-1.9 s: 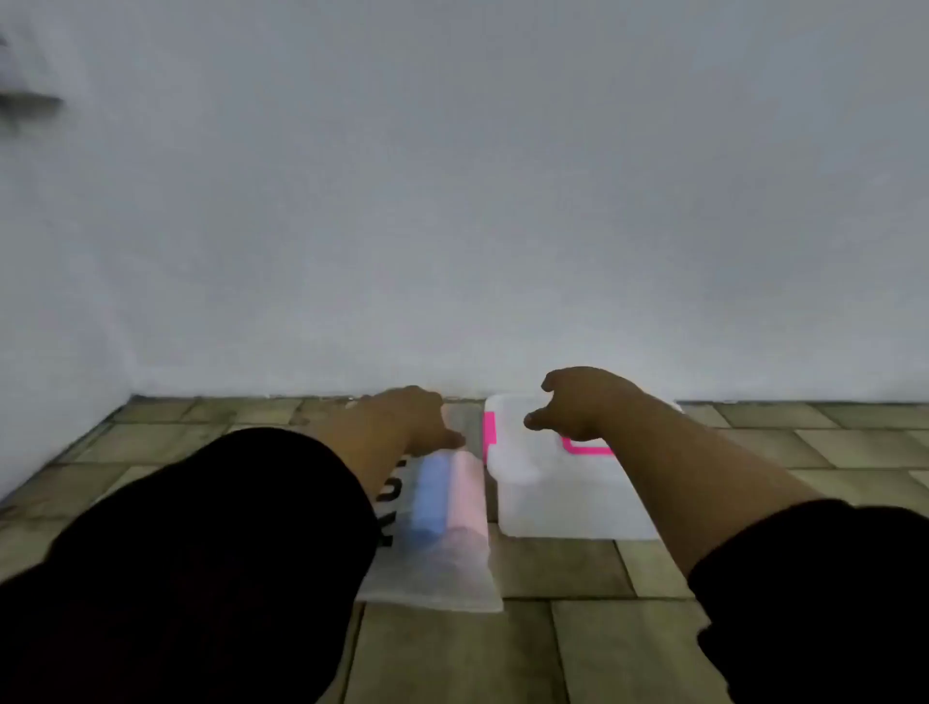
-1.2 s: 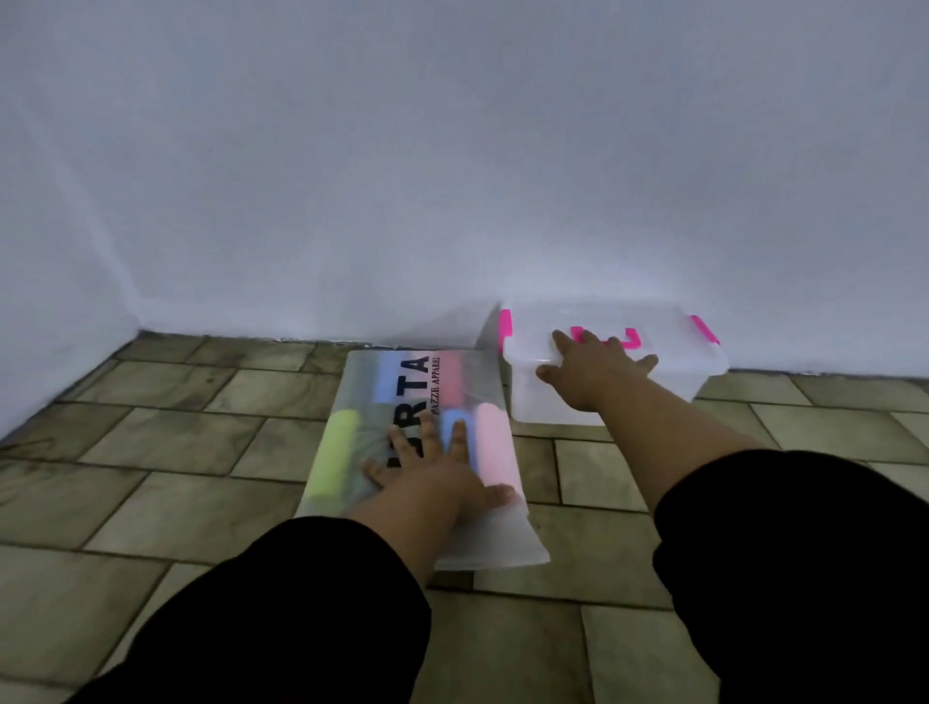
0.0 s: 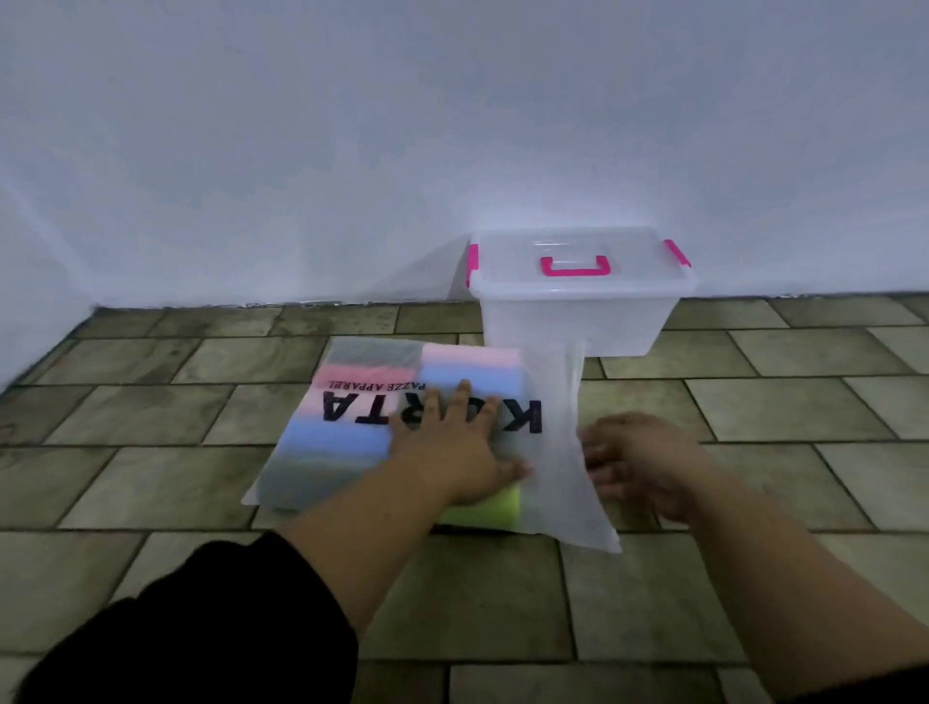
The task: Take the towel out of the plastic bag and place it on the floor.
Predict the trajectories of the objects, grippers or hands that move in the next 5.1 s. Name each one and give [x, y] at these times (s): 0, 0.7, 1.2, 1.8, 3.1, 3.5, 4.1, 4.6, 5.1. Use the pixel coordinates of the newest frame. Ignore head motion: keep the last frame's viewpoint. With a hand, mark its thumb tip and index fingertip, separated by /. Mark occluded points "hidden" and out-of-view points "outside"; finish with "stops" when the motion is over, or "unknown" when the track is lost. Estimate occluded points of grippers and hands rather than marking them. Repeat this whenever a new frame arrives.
translucent KURTA plastic bag: [428, 433] [425, 434] [417, 428] [422, 426] [423, 421] [412, 419] [408, 418] [402, 427] [397, 425]
dark green towel: [462, 411] [461, 410] [461, 410] [461, 410] hidden hidden hidden [511, 432] [509, 415]
lime green towel: [483, 508] [437, 489] stops
blue towel: [334, 438] [317, 425] stops
dark green towel: [312, 480] [298, 461] stops
left hand: [530, 457]/[496, 387] [592, 568]/[580, 508] [577, 496]/[567, 509] [590, 489]/[587, 503] [520, 382]/[501, 400] [485, 386]/[469, 397] [517, 433]/[500, 369] [487, 446]/[473, 374] [488, 433]/[465, 362]
right hand: [580, 433]/[577, 440] [608, 534]/[605, 550] [579, 462]/[573, 478] [592, 462]/[610, 477] [538, 429]/[544, 458] [562, 460]/[569, 477] [499, 497]/[494, 480] [514, 432]/[518, 407] [496, 434]/[497, 403]

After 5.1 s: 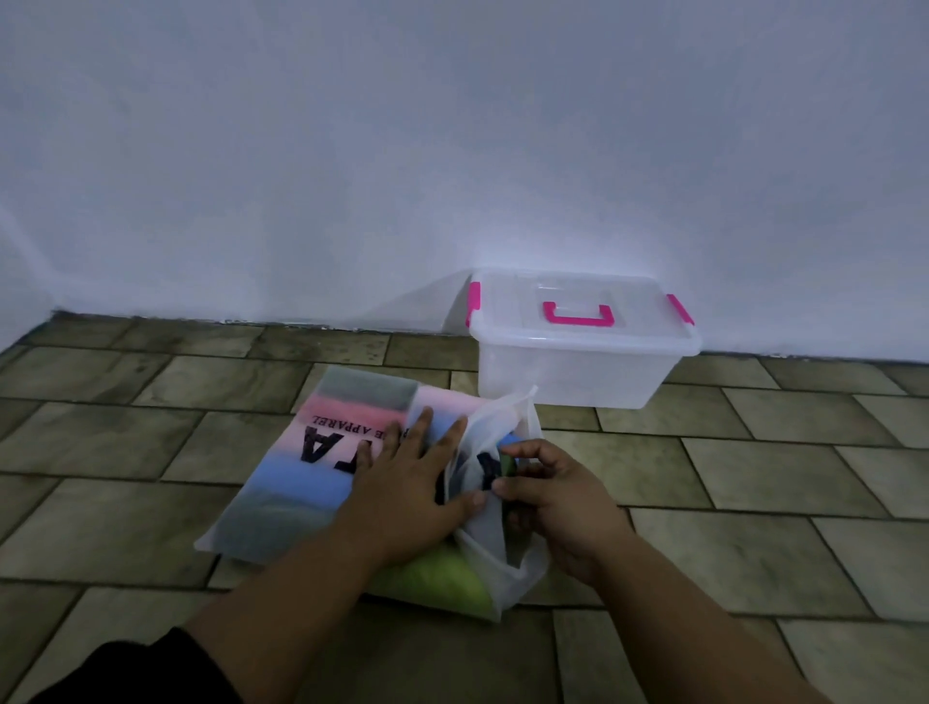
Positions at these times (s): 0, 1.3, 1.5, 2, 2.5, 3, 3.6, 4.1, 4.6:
translucent KURTA plastic bag: [385, 479] [389, 487] [386, 488] [387, 486] [404, 485] [400, 492] [398, 489] [404, 495] [386, 493]
dark green towel: [505, 472] [558, 415] stops
blue towel: [486, 438] [487, 456] [486, 453] [622, 438] [582, 458] [608, 464] stops
pink towel: [457, 405] [457, 405] [457, 405] [457, 405] [457, 405] [484, 439] [487, 436] [658, 399] [653, 493]
dark green towel: [434, 516] [434, 516] [434, 516] [434, 516] [434, 516] [434, 516] [434, 516] [434, 516] [506, 480]
left hand: [482, 490]/[461, 409] [467, 468]/[455, 392] [473, 468]/[454, 395] [472, 467]/[452, 398] [494, 454]/[470, 378] [471, 450]/[469, 389] [459, 423]/[459, 376] [464, 433]/[459, 387] [473, 522]/[464, 416]
right hand: [491, 492]/[494, 457] [506, 475]/[501, 440] [488, 476]/[504, 437] [677, 439]/[705, 424] [595, 433]/[594, 398] [500, 469]/[508, 428] [483, 451]/[501, 424] [673, 435]/[702, 414] [558, 486]/[564, 459]

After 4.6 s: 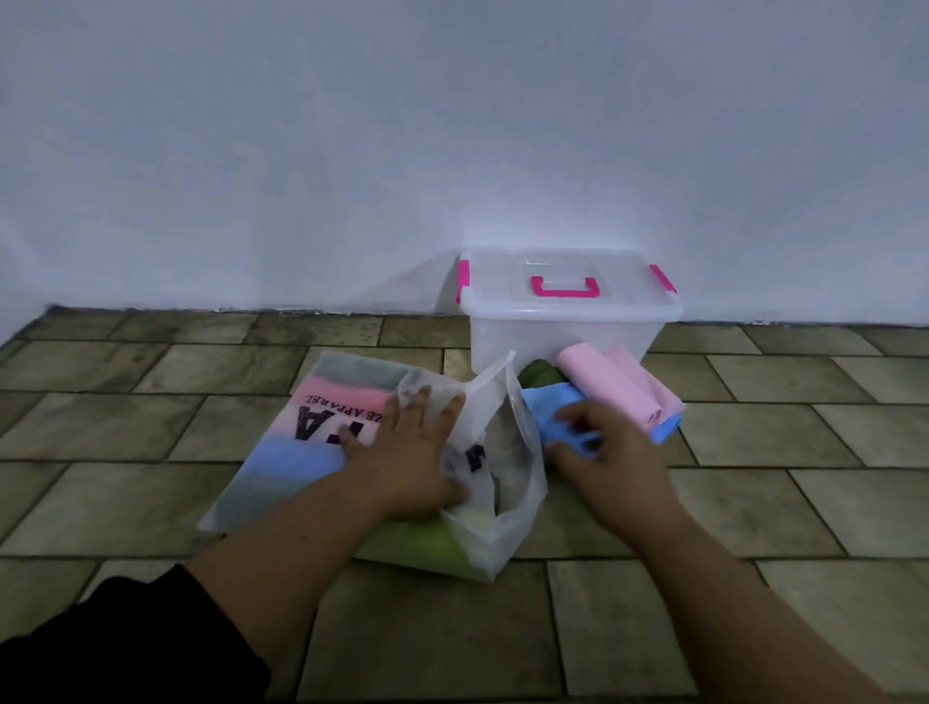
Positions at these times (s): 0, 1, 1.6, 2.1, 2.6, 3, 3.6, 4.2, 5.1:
translucent KURTA plastic bag: [385, 462] [387, 463] [387, 461] [378, 465] [369, 465] [374, 467] [365, 487] [345, 522] [355, 477]
dark green towel: [473, 447] [604, 372] [527, 426] [527, 426] [527, 426] [527, 426] hidden hidden hidden
lime green towel: [418, 546] [418, 546] [460, 529] [485, 509] [472, 500] [596, 439] [544, 444] [539, 490] [539, 490]
red towel: [341, 398] [341, 398] [341, 398] [341, 398] [341, 398] [341, 398] [341, 398] [341, 398] [410, 435]
blue towel: [295, 462] [295, 462] [295, 462] [295, 462] [295, 462] [295, 462] [295, 462] [295, 462] [215, 593]
dark green towel: [258, 502] [258, 502] [258, 502] [258, 502] [258, 502] [258, 502] [258, 502] [258, 502] [209, 571]
left hand: [469, 485]/[457, 387] [449, 479]/[437, 407] [443, 528]/[465, 442] [499, 481]/[463, 414] [464, 508]/[439, 413] [461, 511]/[439, 421] [451, 524]/[426, 433] [351, 480]/[315, 428] [278, 280]/[279, 298]
right hand: [548, 446]/[553, 420] [644, 404]/[644, 376] [550, 549]/[558, 486] [531, 572]/[507, 548] [485, 515]/[476, 467] [648, 431]/[663, 398] [560, 489]/[586, 462] [516, 579]/[553, 525] [457, 646]/[472, 552]

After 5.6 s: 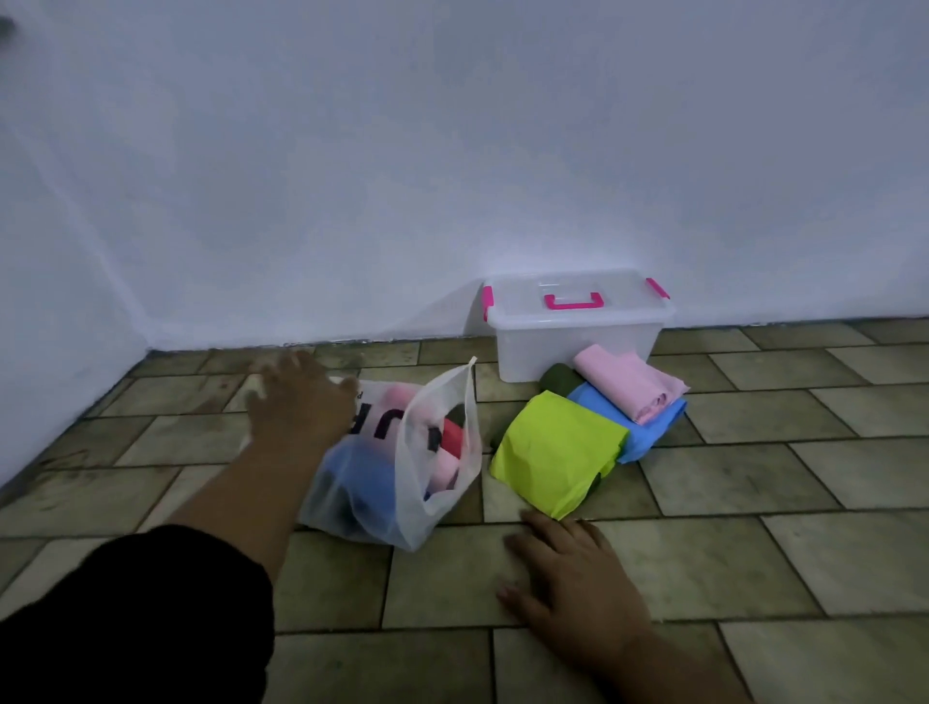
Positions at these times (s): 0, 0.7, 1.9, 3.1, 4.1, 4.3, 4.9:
translucent KURTA plastic bag: [392, 457] [369, 489] [360, 490] [371, 488] [385, 491] stops
pink towel: [440, 462] [470, 451] [510, 478] [662, 493] stops
red towel: [451, 435] [451, 435] [451, 435] [464, 451] [591, 415] stops
dark green towel: [456, 414] [456, 414] [456, 414] [456, 414] [467, 444] [463, 460] [484, 447]
left hand: [345, 376]/[299, 356] [465, 442]/[424, 395] [437, 465]/[413, 415] [445, 455]/[416, 405] [446, 441]/[438, 400] [437, 455]/[432, 401] [435, 453]/[415, 410]
right hand: [499, 587]/[503, 536] [486, 491]/[472, 484] [542, 477]/[530, 458] [474, 465]/[476, 430] [485, 458]/[474, 440] [481, 471]/[483, 453] [491, 459]/[492, 428]

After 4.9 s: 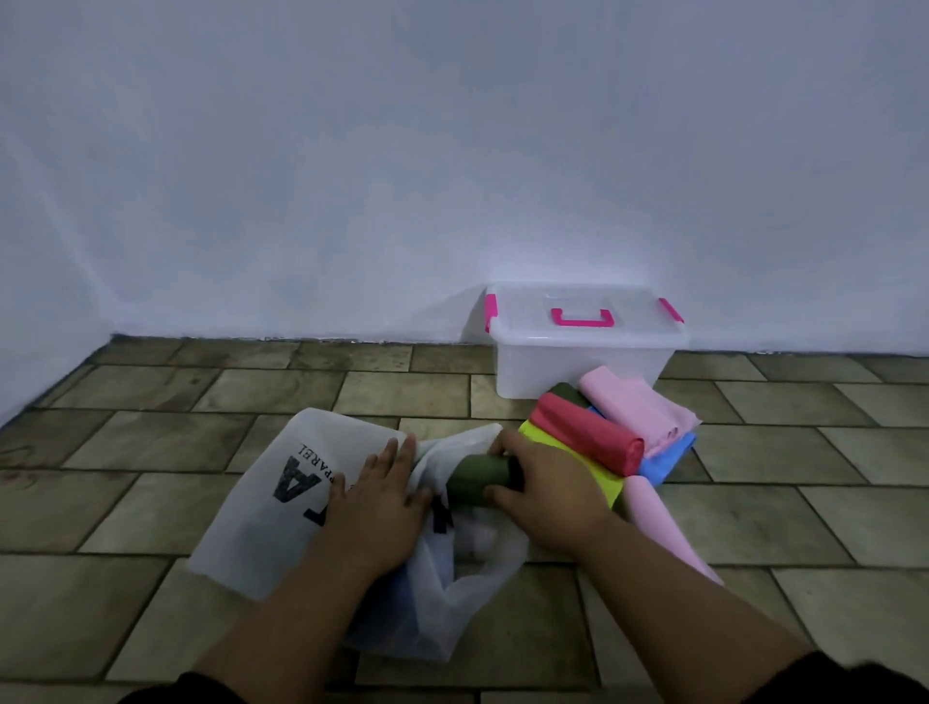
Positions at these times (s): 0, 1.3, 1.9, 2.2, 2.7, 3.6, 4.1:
translucent KURTA plastic bag: [363, 523] [406, 524] [450, 464] [421, 486] [399, 469] [381, 469] [401, 456]
dark green towel: [482, 479] [588, 408] stops
blue towel: [389, 598] [412, 561] [489, 573] [476, 554] [478, 544] [649, 620] [649, 620]
dark green towel: hidden [339, 574] [419, 583] [442, 589] [447, 577] [457, 556] [462, 553]
left hand: [426, 478]/[406, 427] [301, 468]/[291, 459] [353, 328]/[370, 295] [459, 467]/[396, 385] [464, 567]/[433, 478] [446, 559]/[398, 473] [437, 544]/[407, 471]
right hand: [489, 491]/[492, 457] [511, 625]/[523, 543] [513, 648]/[532, 558] [517, 650]/[535, 558] [486, 567]/[482, 508] [449, 584]/[435, 544] [458, 560]/[452, 513]

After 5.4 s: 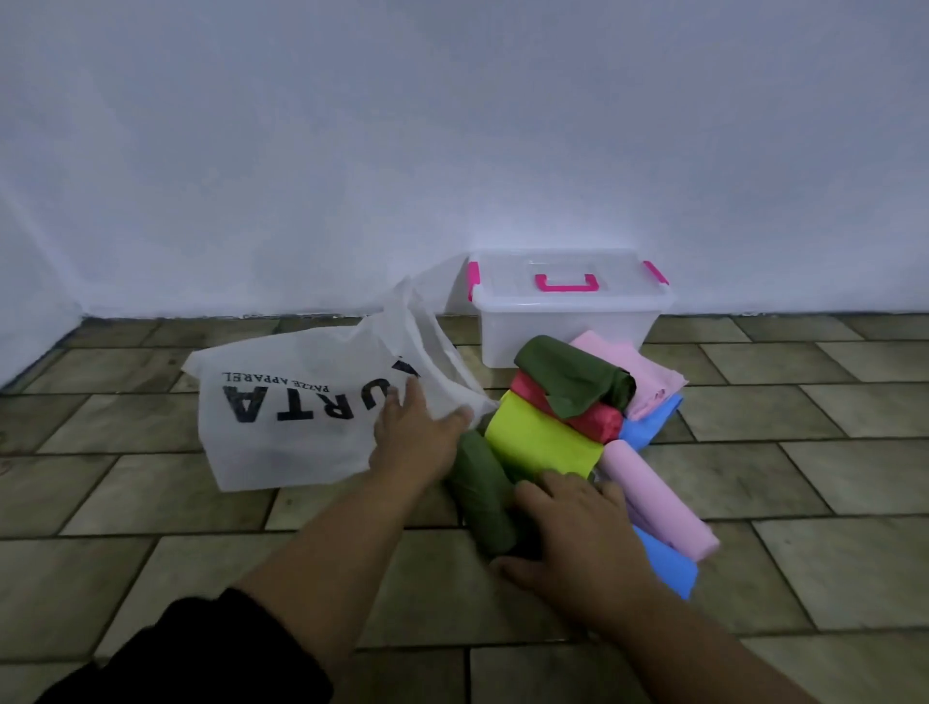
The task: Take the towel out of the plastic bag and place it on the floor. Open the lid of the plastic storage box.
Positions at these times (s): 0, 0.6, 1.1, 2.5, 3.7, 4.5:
translucent KURTA plastic bag: [334, 399] [322, 375] stops
pink towel: [658, 501] [603, 483] [587, 514] stops
blue towel: [660, 563] [558, 540] [556, 517] [509, 505] stops
dark green towel: [486, 494] [462, 455] [457, 433] stops
clear box lid with pink handle: [569, 280] [569, 280] [569, 280] [569, 280] [711, 299] [687, 364]
left hand: [462, 400]/[409, 370] [561, 593]/[495, 444] [560, 513]/[498, 393] [434, 286]/[437, 287] [510, 309]/[443, 277] [503, 321]/[476, 280]
right hand: [496, 565]/[513, 508] [536, 563]/[582, 480] [651, 364]/[663, 357] [642, 277]/[644, 282] [722, 358]/[730, 349] [670, 365]/[670, 353]

